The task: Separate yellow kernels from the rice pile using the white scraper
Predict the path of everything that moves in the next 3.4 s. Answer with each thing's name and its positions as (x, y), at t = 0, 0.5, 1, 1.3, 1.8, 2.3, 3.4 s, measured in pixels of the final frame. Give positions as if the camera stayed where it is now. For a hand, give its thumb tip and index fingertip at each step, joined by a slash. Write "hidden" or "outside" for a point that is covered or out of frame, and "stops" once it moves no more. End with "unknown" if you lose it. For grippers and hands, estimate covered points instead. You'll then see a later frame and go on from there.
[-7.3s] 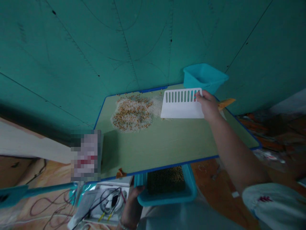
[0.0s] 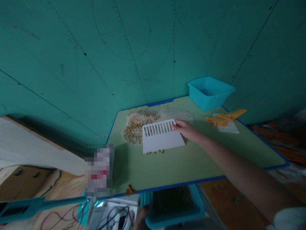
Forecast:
white slotted scraper: (162, 137) (174, 126) (184, 142) (183, 166) (181, 141) (178, 142) (171, 146)
teal plastic tub with beans: hidden hidden (170, 206) (163, 209) (163, 208) (160, 209) (157, 209)
right hand: (171, 126)/(172, 129) (185, 119)/(185, 120) (193, 135)/(199, 138) (193, 152)/(197, 155) (192, 135)/(194, 138) (190, 136)/(191, 137) (181, 136)/(182, 137)

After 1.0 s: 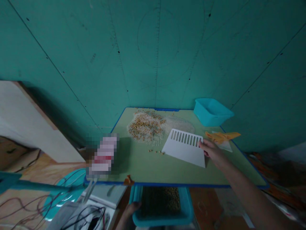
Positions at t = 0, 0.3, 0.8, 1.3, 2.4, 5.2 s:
white slotted scraper: (185, 148) (182, 168) (182, 146) (180, 147) (173, 148) (172, 119)
teal plastic tub with beans: (161, 204) (155, 204) (155, 205) (152, 204) (150, 203) (159, 210)
left hand: (138, 203)/(143, 193) (133, 203)/(138, 192) (133, 205)/(139, 194) (130, 202)/(136, 189) (129, 204)/(133, 195) (139, 210)/(139, 207)
right hand: (196, 142)/(199, 147) (194, 156)/(195, 161) (194, 142)/(194, 146) (192, 143)/(191, 144) (184, 140)/(184, 142) (185, 123)/(184, 124)

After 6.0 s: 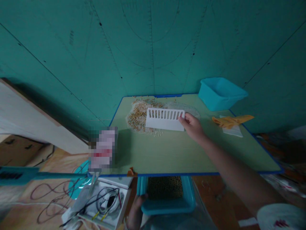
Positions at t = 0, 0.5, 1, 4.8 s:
white slotted scraper: (165, 119) (164, 121) (163, 122) (158, 137)
right hand: (179, 119)/(179, 121) (178, 120)/(178, 122) (177, 120)/(177, 122) (171, 130)/(172, 132)

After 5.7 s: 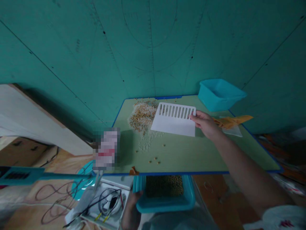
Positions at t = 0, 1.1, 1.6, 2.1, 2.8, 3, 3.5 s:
white slotted scraper: (175, 119) (179, 129) (176, 132) (168, 147) (165, 133) (162, 131) (158, 136)
teal plastic tub with beans: (164, 192) (162, 191) (159, 191) (154, 191) (151, 192) stops
left hand: (141, 191)/(140, 183) (140, 188)/(137, 173) unknown
right hand: (189, 117)/(189, 118) (191, 126)/(192, 127) (189, 128)/(189, 128) (180, 142)/(181, 142) (178, 131)/(178, 130) (174, 127)/(174, 128) (170, 131)/(171, 131)

